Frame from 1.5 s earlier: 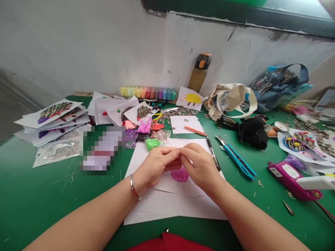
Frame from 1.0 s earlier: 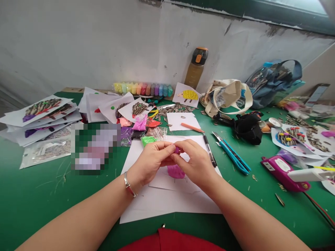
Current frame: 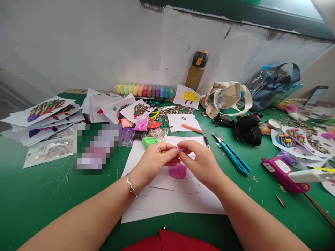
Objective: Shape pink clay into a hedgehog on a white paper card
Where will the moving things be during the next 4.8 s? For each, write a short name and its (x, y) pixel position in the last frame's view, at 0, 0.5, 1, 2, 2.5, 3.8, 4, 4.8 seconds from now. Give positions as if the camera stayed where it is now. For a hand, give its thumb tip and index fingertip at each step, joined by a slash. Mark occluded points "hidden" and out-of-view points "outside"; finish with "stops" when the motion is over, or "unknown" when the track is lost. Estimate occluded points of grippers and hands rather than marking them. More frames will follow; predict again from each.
left hand: (184, 149)/(182, 152) (182, 146)/(180, 147) (182, 148)/(181, 156) (184, 151)/(178, 161) (181, 149)/(179, 151) (183, 156)/(182, 156) (181, 153)/(182, 153) (185, 148)/(184, 145)
right hand: (180, 152)/(177, 150) (179, 151)/(178, 153) (179, 151)/(180, 161) (178, 147)/(178, 154) (180, 148)/(179, 156) (181, 155)/(175, 141) (183, 155)/(176, 142) (175, 150)/(175, 147)

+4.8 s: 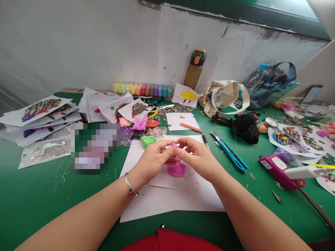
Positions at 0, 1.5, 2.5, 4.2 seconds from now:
left hand: (183, 147)/(182, 144) (181, 149)/(174, 157) (181, 151)/(178, 152) (102, 150)/(113, 141)
right hand: (173, 149)/(174, 145) (175, 150)/(177, 158) (177, 150)/(182, 158) (179, 146)/(180, 155)

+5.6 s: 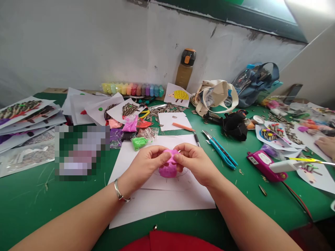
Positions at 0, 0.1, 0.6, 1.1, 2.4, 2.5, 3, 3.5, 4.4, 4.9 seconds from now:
small piece of pink clay: (171, 155) (171, 155) (170, 158) (170, 158) (169, 161) (170, 162) (174, 160) (178, 162) (178, 160) (175, 162)
left hand: (173, 153)/(171, 157) (173, 156)/(172, 157) (171, 156)/(169, 159) (172, 156)/(172, 162) (172, 161)/(173, 154) (172, 161)/(173, 154) (169, 157)/(170, 147) (165, 164)/(175, 161) (162, 167)/(174, 160) (160, 165)/(174, 158)
right hand: (172, 155)/(173, 153) (173, 153)/(172, 151) (174, 154)/(170, 147) (169, 161)/(169, 149) (169, 165)/(168, 167) (170, 166)/(169, 170) (174, 156)/(176, 161) (176, 157)/(180, 164) (179, 161)/(178, 158) (181, 160)/(174, 162)

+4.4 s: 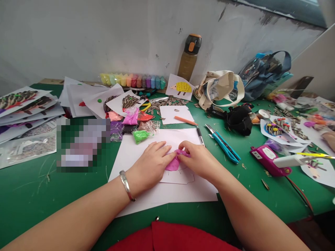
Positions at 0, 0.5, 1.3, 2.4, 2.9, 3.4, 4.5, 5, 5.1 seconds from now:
small piece of pink clay: (180, 153) (177, 156) (178, 157) (182, 158) (184, 161) (182, 159) stops
right hand: (180, 154)/(179, 152) (182, 154)/(176, 155) (183, 156)/(174, 154) (191, 160)/(184, 160) (192, 160)/(190, 162) (189, 162)/(187, 166) (193, 171)/(179, 170) (191, 162)/(192, 166) (187, 162)/(192, 166)

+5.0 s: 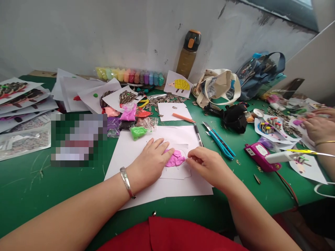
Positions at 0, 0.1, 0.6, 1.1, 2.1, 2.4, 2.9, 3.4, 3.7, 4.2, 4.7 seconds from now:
right hand: (188, 158)/(188, 162) (184, 158)/(189, 162) (188, 154)/(186, 159) (182, 169)/(178, 155) (177, 167)/(174, 151) (176, 163)/(173, 153) (177, 162)/(175, 152) (185, 160)/(181, 151) (183, 161)/(179, 153) (183, 159)/(178, 153) (179, 166)/(174, 157)

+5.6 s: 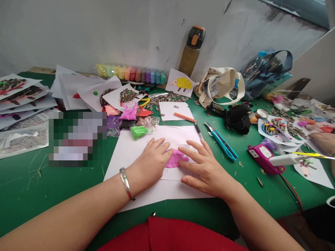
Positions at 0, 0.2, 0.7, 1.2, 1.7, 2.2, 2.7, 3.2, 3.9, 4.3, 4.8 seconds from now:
left hand: (159, 158)/(172, 153) (159, 158)/(172, 152) (160, 158)/(173, 151) (159, 157)/(172, 152) (160, 157)/(172, 152) (159, 157)/(172, 153) (160, 157)/(172, 154) (159, 156)/(172, 153) (159, 157)/(172, 152) (159, 157)/(171, 152) (151, 159)/(166, 151)
right hand: (182, 177)/(177, 166) (184, 178)/(177, 165) (186, 177)/(179, 165) (189, 174)/(181, 164) (190, 175)/(181, 165) (194, 159)/(187, 158) (190, 163)/(183, 159) (190, 161)/(182, 158) (186, 161)/(180, 154) (185, 160)/(180, 152) (191, 155)/(176, 152)

